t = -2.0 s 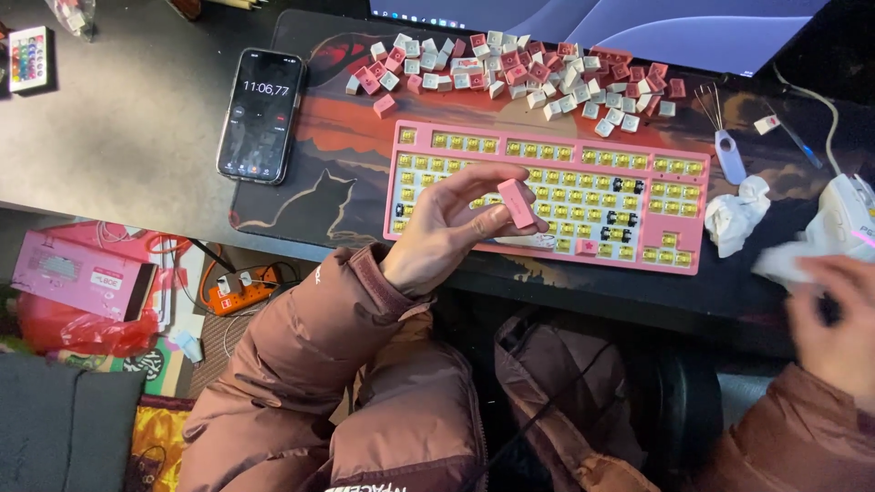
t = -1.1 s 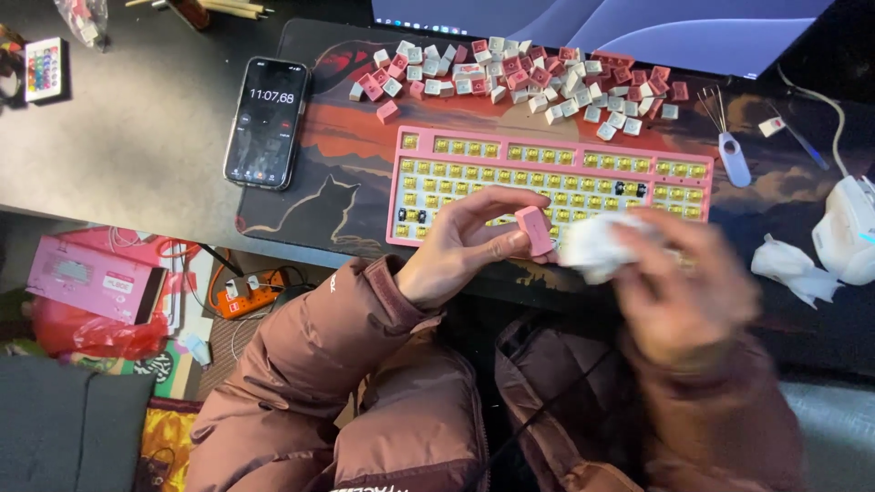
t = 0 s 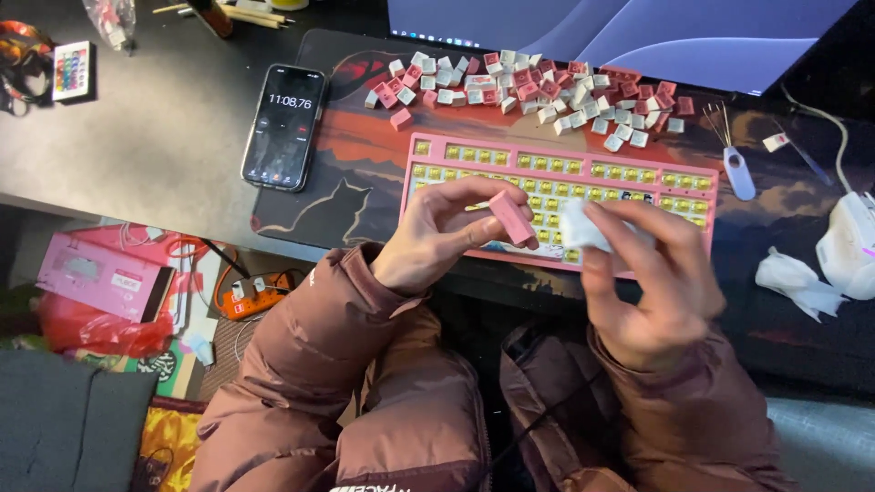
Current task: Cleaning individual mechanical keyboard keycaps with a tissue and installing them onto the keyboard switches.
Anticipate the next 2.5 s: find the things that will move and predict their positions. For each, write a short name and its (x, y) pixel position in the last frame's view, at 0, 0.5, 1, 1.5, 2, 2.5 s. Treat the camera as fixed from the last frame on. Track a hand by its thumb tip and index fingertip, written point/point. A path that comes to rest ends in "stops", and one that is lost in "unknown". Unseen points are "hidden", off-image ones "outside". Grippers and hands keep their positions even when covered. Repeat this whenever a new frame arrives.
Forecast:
long pink keycap: (511, 219) (509, 214) (520, 233) (580, 284) (664, 234) (650, 234)
crumpled white tissue: (582, 225) (551, 214) (646, 239) (746, 224) stops
left hand: (503, 226)/(519, 200) (508, 231)/(519, 203) (517, 245)/(520, 218) (580, 296)/(581, 270) (528, 258)/(539, 154) (499, 264)/(530, 147)
right hand: (597, 248)/(595, 210) (551, 231)/(531, 202) (637, 261)/(639, 250) (616, 286)/(621, 256) (659, 243)/(675, 223) (649, 239)/(655, 224)

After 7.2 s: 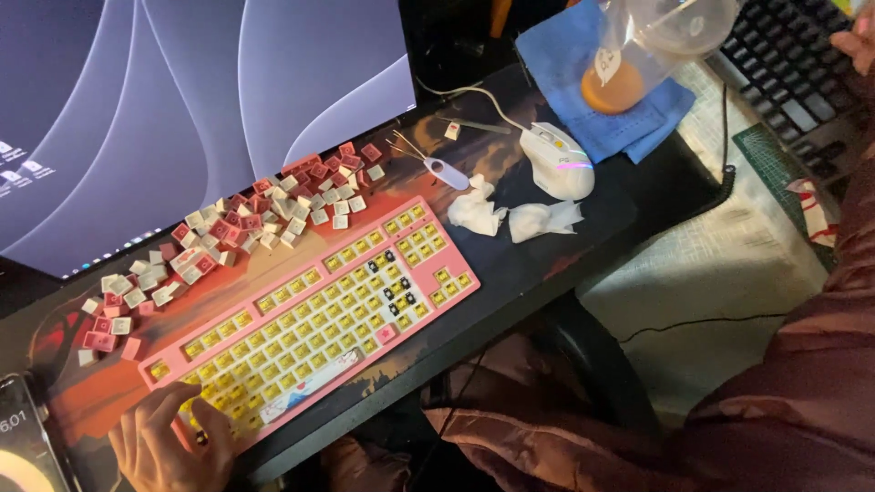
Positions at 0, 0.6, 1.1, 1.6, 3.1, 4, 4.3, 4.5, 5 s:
long pink keycap: hidden hidden (769, 154) (451, 273) (382, 295) stops
small white keycap: (288, 238) (288, 238) (288, 238) (288, 238) (288, 238) (288, 238) (297, 235) (298, 231) (335, 339)
left hand: (184, 400)/(189, 394) (187, 401)/(184, 391) (190, 404)/(188, 394) (242, 418)/(254, 408) (402, 348)/(388, 307) (357, 418)/(378, 390) (358, 416)/(338, 413) (342, 404)/(315, 444) (328, 380)/(320, 348)

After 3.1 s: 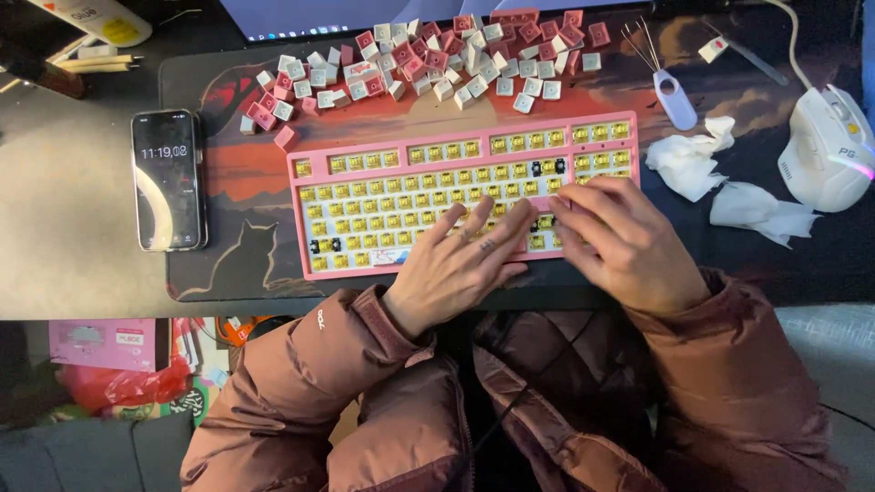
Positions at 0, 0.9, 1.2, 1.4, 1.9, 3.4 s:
small white keycap: (463, 97) (463, 97) (468, 99) (476, 94) (493, 223) (493, 243)
left hand: (526, 266)/(533, 219) (471, 309)/(500, 294) (466, 307)/(448, 294) (453, 287)/(409, 308) (459, 258)/(464, 223) (482, 248)/(512, 225)
right hand: (553, 224)/(553, 211) (510, 113)/(499, 86) (473, 114)/(471, 81) (484, 111)/(485, 88) (504, 234)/(506, 199) (761, 197)/(774, 185)

